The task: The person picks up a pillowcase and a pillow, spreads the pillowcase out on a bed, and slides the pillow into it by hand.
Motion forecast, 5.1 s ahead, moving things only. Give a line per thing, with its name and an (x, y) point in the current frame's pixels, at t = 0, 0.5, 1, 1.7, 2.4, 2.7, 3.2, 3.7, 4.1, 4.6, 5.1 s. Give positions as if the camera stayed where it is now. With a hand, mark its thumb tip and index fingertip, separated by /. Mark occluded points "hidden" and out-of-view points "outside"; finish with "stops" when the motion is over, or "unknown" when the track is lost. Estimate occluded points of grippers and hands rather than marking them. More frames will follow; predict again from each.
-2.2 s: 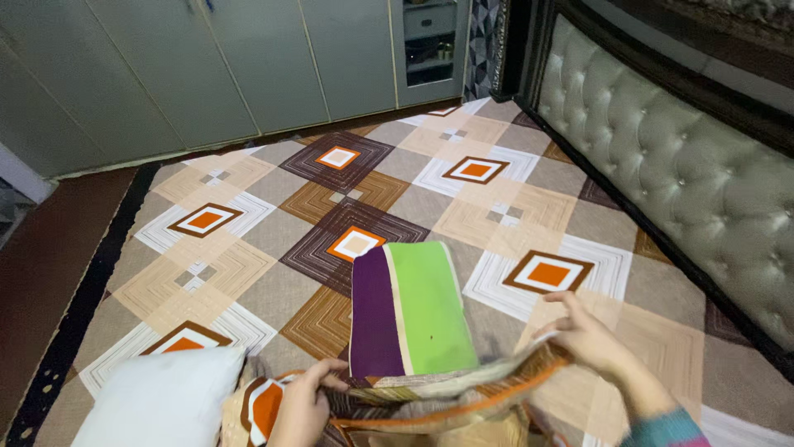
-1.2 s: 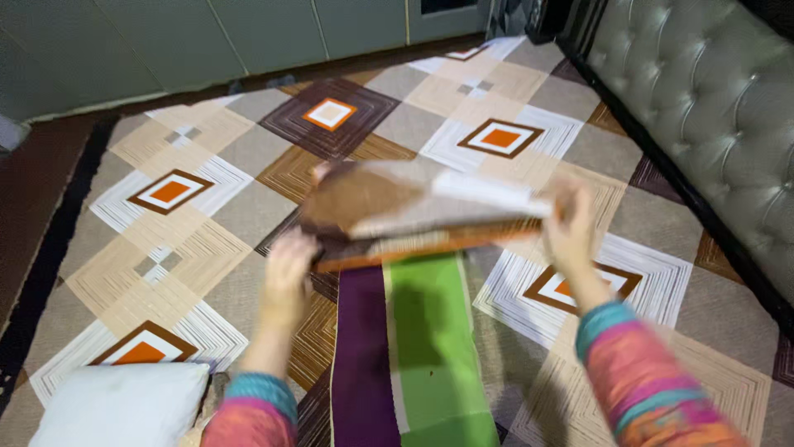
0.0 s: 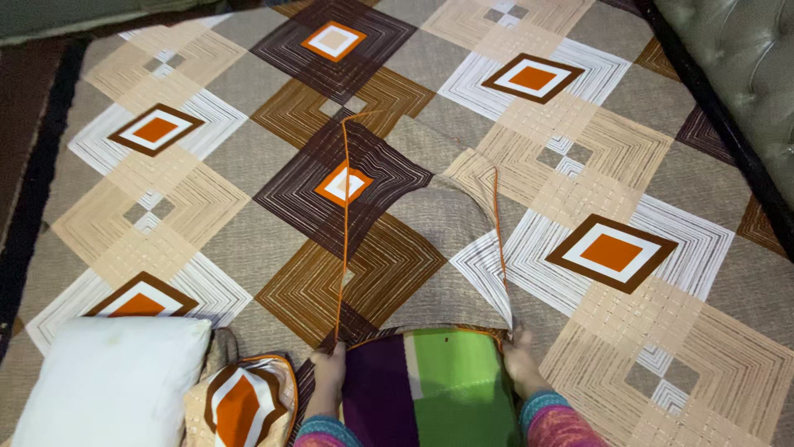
brown patterned pillowcase with orange trim: (419, 226) (400, 246) (406, 321) (405, 433) outside outside (422, 383) (391, 254) (408, 248) stops
left hand: (342, 338)/(321, 343) (333, 378)/(315, 380) outside outside outside outside (264, 372)/(245, 362) (208, 305)/(183, 280) (332, 362)/(325, 357) (333, 356)/(335, 347) (328, 381)/(323, 372)
right hand: (506, 342)/(519, 323) (523, 354)/(557, 324) (561, 446)/(600, 404) outside outside outside (580, 334)/(628, 285) (582, 212)/(626, 185) (533, 328)/(535, 308) (524, 329)/(531, 319) (524, 350)/(541, 333)

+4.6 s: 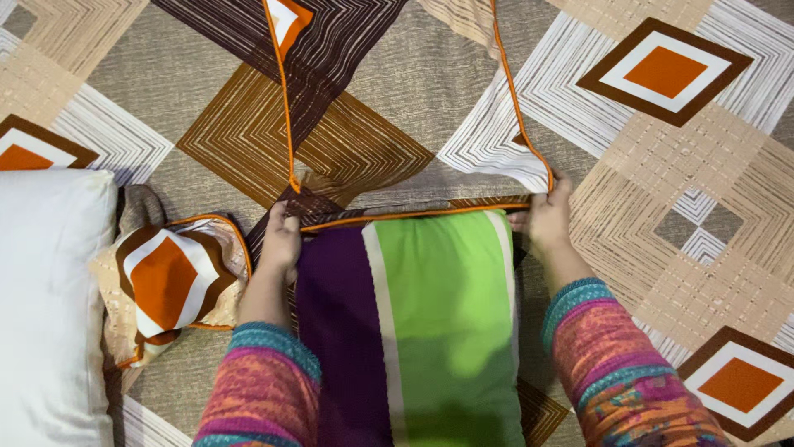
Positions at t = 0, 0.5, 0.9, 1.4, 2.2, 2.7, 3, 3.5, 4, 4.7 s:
brown patterned pillowcase with orange trim: (397, 81) (397, 78) (392, 83) (396, 85) (388, 106) (383, 108) (380, 110) (377, 119) (386, 143) (387, 133)
left hand: (294, 214)/(297, 204) (293, 241)/(287, 232) (304, 241)/(296, 209) (295, 226)/(285, 225) (295, 256)/(272, 239) (289, 282)/(270, 272) (289, 295)/(270, 287) (298, 269)/(292, 254) (305, 318)/(299, 307) (293, 310)/(268, 291)
right hand: (538, 185)/(548, 173) (531, 210)/(555, 190) (518, 212)/(509, 176) (505, 207)/(519, 178) (508, 241)/(535, 216) (517, 261)/(539, 233) (510, 268)/(533, 244) (494, 243)/(506, 221) (510, 291)/(515, 284) (507, 277)/(527, 250)

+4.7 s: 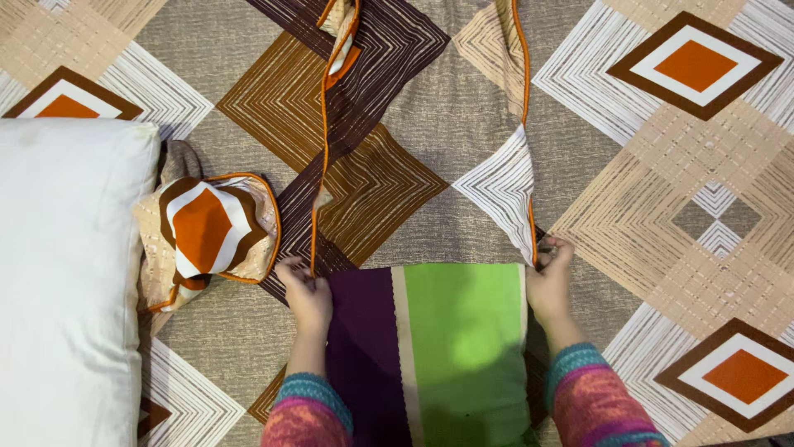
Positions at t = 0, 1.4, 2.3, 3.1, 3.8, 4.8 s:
brown patterned pillowcase with orange trim: (424, 118) (420, 166) (423, 168) (427, 186) (418, 204) (416, 195)
green and purple pillow: (428, 358) (433, 415) (429, 415) (435, 437) outside (429, 442)
left hand: (319, 280)/(297, 260) (335, 335)/(341, 317) (316, 336)/(291, 305) (319, 357)/(305, 336) (329, 394)/(338, 372) (311, 372)/(294, 344)
right hand: (526, 266)/(547, 241) (508, 312)/(514, 301) (517, 306)/(542, 284) (530, 335)/(539, 313) (510, 378)/(507, 370) (517, 348)/(534, 322)

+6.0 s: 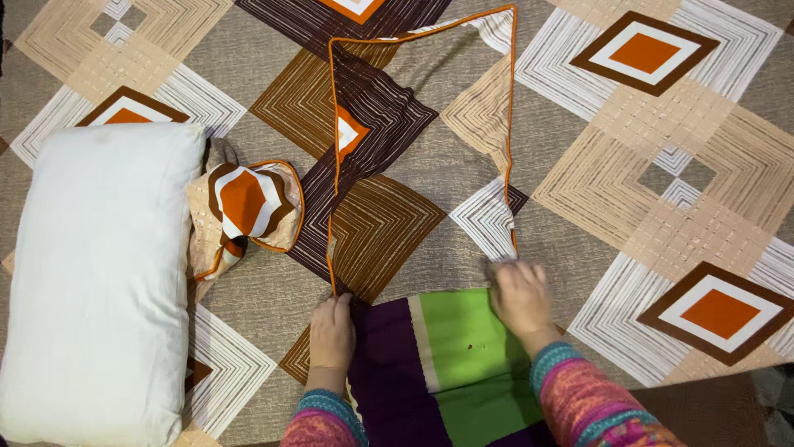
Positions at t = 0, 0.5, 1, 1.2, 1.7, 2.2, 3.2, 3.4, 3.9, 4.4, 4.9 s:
brown patterned pillowcase with orange trim: (422, 161) (418, 181) (418, 174) (415, 174) (420, 167) (420, 180) (425, 217) (423, 216) (423, 222) (423, 212) (427, 212)
green and purple pillow: (440, 360) (441, 378) (440, 376) (437, 373) (440, 370) (448, 378) (456, 418) (456, 420) (453, 428) (449, 407) (453, 403)
left hand: (343, 315)/(348, 294) (347, 343)/(350, 328) (338, 324)/(306, 296) (337, 331)/(305, 296) (339, 326)/(316, 288) (343, 352)/(326, 325) (364, 367)/(369, 355) (387, 354)/(394, 340) (402, 378)/(412, 364) (345, 345)/(325, 318) (350, 336)/(330, 315)
right hand: (496, 284)/(495, 268) (511, 327)/(504, 316) (521, 296)/(548, 267) (521, 302)/(545, 268) (521, 305)/(543, 266) (535, 320)/(556, 279) (536, 348)/(525, 334) (512, 335)/(501, 325) (506, 359)/(485, 349) (525, 323)/(546, 295) (528, 326)/(539, 289)

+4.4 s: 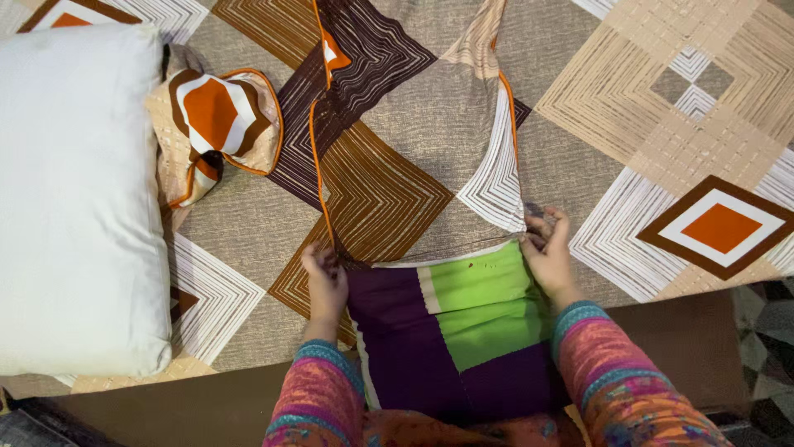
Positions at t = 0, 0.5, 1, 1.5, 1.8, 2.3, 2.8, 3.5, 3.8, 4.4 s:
brown patterned pillowcase with orange trim: (417, 124) (421, 127) (419, 124) (418, 132) (415, 130) (421, 135) (425, 145) (419, 146) (423, 143) (423, 131)
green and purple pillow: (447, 320) (450, 318) (450, 312) (450, 325) (450, 328) (457, 344) (458, 351) (451, 347) (453, 349) (471, 353)
left hand: (340, 269)/(317, 242) (345, 260)/(323, 240) (345, 264)/(321, 244) (340, 291)/(324, 272) (345, 287)/(335, 273) (376, 312)/(384, 297) (337, 296)/(329, 280) (345, 308)/(340, 285) (381, 316)/(380, 296) (495, 307)/(477, 262)
right hand: (523, 238)/(546, 209) (525, 243)/(538, 206) (523, 226)/(548, 199) (532, 261)/(545, 237) (533, 257)/(549, 234) (541, 292)/(530, 276) (512, 281)/(520, 256) (525, 272)/(527, 257) (532, 262)/(554, 240) (514, 257)/(539, 226)

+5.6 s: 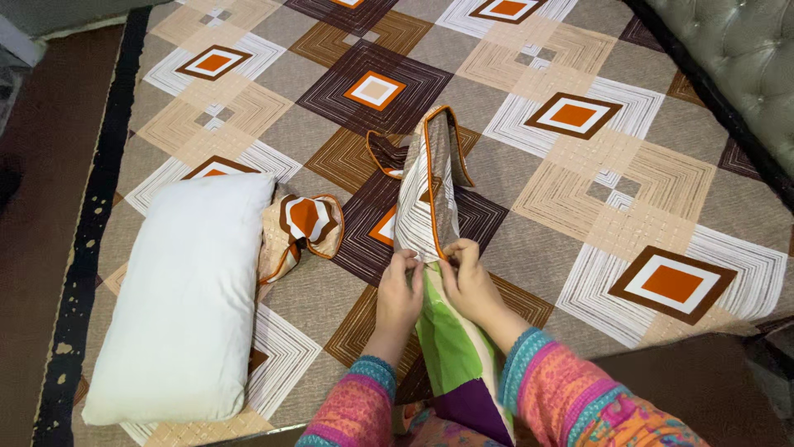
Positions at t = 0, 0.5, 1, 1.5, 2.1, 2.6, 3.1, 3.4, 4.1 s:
brown patterned pillowcase with orange trim: (426, 186) (422, 211) (410, 203) (405, 205) (413, 220) (414, 225) (422, 240) (459, 226) (508, 220)
green and purple pillow: (457, 341) (465, 359) (447, 356) (446, 352) (449, 366) (451, 377) (464, 381) (499, 363) (543, 347)
left hand: (421, 265)/(409, 254) (410, 307)/(408, 301) (399, 286)/(393, 275) (414, 286)/(393, 270) (405, 300)/(397, 289) (410, 317)/(403, 308) (438, 332)/(426, 306) (446, 327)/(430, 300) (454, 328)/(430, 313)
right hand: (442, 263)/(456, 246) (453, 304)/(451, 285) (445, 296)/(450, 263) (452, 262)/(457, 240) (467, 316)/(475, 291) (445, 313)/(444, 292) (488, 324)/(490, 305) (546, 305)/(552, 282) (589, 317)/(587, 293)

